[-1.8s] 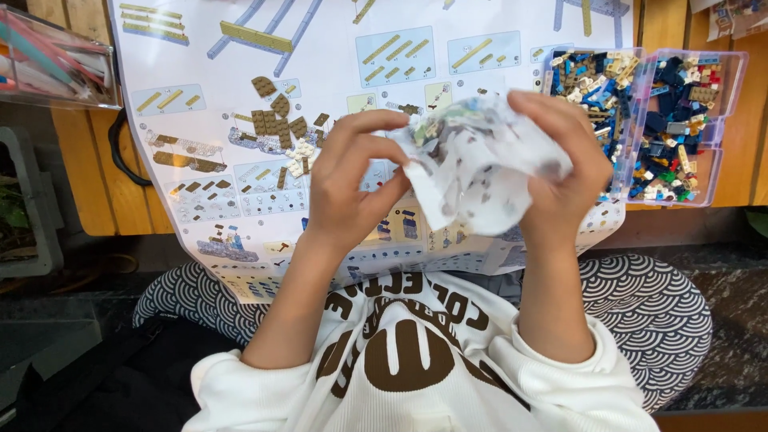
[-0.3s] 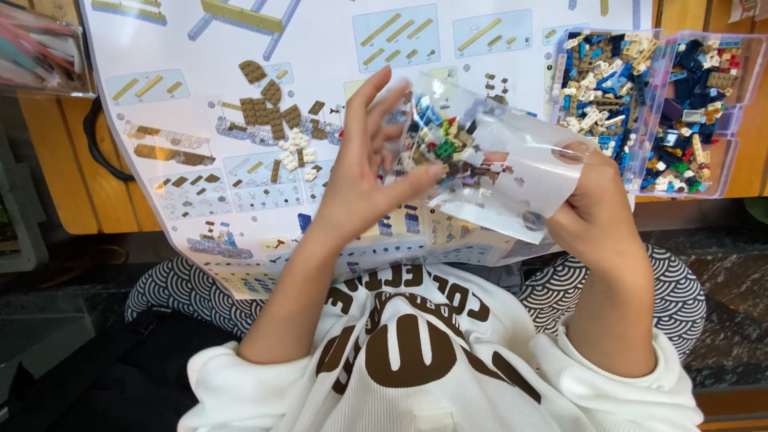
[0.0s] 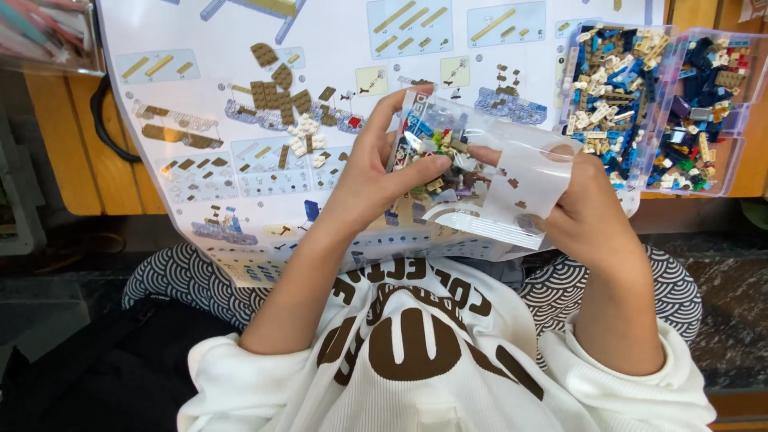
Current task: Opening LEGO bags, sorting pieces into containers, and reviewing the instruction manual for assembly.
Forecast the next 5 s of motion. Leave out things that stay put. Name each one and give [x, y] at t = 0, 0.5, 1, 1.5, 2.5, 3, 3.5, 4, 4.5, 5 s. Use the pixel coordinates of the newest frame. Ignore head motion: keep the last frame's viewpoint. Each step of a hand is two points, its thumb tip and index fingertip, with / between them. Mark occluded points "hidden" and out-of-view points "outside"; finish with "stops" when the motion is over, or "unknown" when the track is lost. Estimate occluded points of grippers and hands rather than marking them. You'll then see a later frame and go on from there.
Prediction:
clear plastic bag of bricks: [482, 170] [444, 189] [431, 196] [422, 200] [376, 198] [390, 189] [367, 230] [375, 237] [329, 217] [433, 29]
left hand: [446, 158]/[433, 92] [405, 184]/[385, 121] [389, 193]/[367, 130] [381, 195]/[357, 131] [331, 205]/[309, 137] [307, 208]/[308, 147] [305, 238]/[314, 176] [318, 240]/[301, 188] [283, 226]/[290, 171] [404, 78]/[415, 60]
right hand: [508, 181]/[476, 150] [464, 203]/[447, 181] [438, 209]/[434, 189] [440, 210]/[422, 183] [389, 220]/[396, 187] [433, 183]/[433, 164] [414, 112]/[406, 100] [375, 97]/[366, 73] [342, 160]/[323, 106] [568, 197]/[559, 176]

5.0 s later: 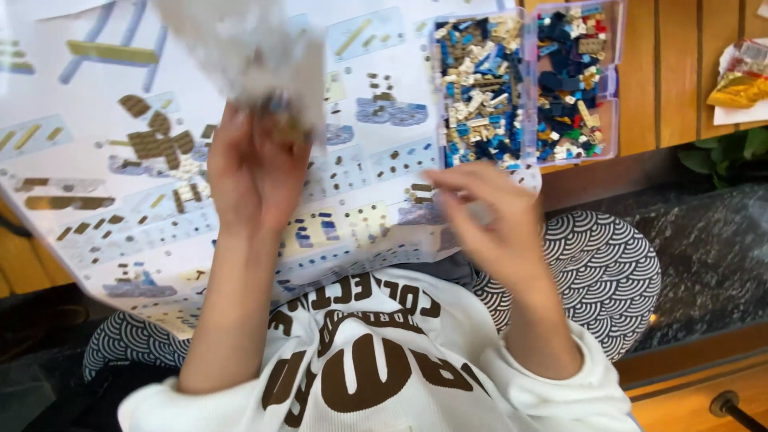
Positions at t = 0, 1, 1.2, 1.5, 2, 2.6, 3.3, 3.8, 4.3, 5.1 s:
clear plastic bag of bricks: [258, 60] outside outside outside outside [365, 1] outside outside outside hidden
left hand: [244, 111]/[251, 91] outside outside outside outside outside outside outside outside unknown
right hand: [441, 193]/[423, 175] [505, 134]/[484, 121] [497, 104]/[489, 55] [519, 101]/[505, 77] [528, 93]/[501, 84] [561, 131]/[519, 124] [612, 129]/[594, 96] [639, 133]/[608, 120] [608, 144]/[584, 137] [580, 127]/[589, 119]

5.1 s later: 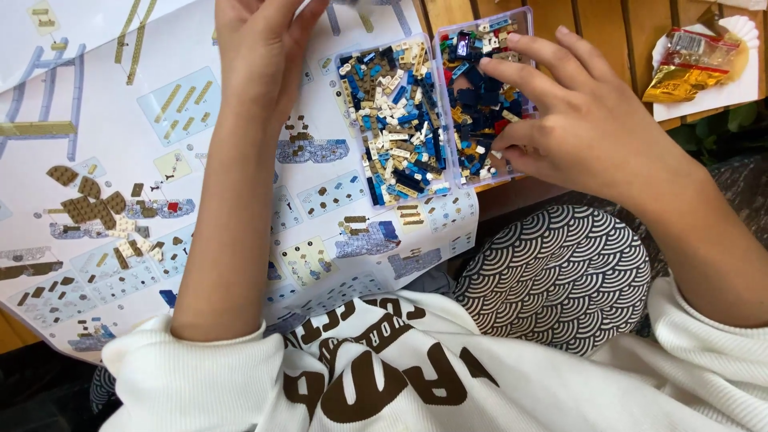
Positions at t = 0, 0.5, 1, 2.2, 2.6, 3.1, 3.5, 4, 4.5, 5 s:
small white corner brick: hidden [508, 144] [503, 150] [271, 257] [254, 283] [206, 306] hidden hidden hidden hidden
right hand: [501, 152]/[510, 142] [521, 137]/[525, 132] [497, 161]/[501, 148] [483, 184]/[493, 175] [508, 157]/[513, 146] unknown

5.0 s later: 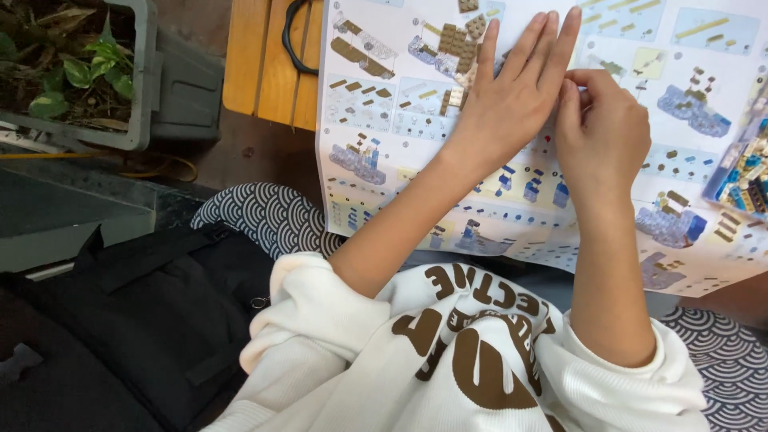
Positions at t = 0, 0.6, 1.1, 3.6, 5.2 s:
left hand: [557, 73]/[578, 25] [558, 81]/[581, 39] [553, 95]/[587, 39] [532, 1]/outside unknown
right hand: [574, 87]/[558, 88] [566, 115]/[556, 123] [598, 145]/[589, 109] outside outside

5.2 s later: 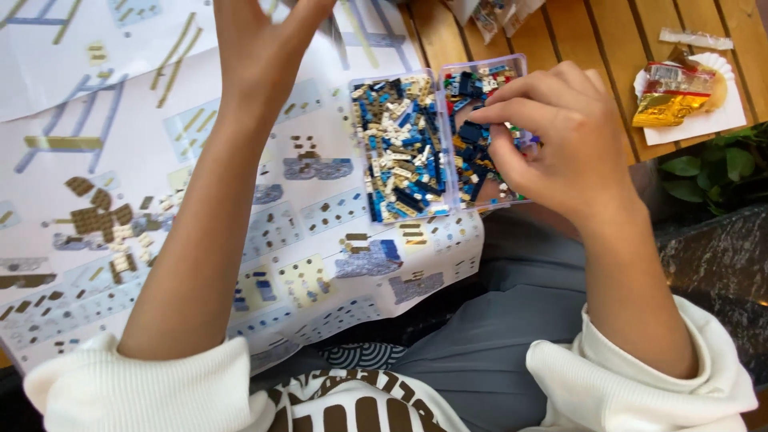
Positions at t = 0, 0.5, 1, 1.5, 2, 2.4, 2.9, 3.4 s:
clear plastic bag of bricks: hidden [250, 108] [295, 122] [395, 120] [307, 260] [270, 285] [263, 284] [267, 279]
right hand: [501, 124]/[470, 119] [371, 94]/[362, 81] [366, 57]/outside [489, 73]/[477, 69] [363, 271]/[384, 275] [281, 297]/[263, 282] [282, 295]/[266, 281] [290, 282]/[281, 281]

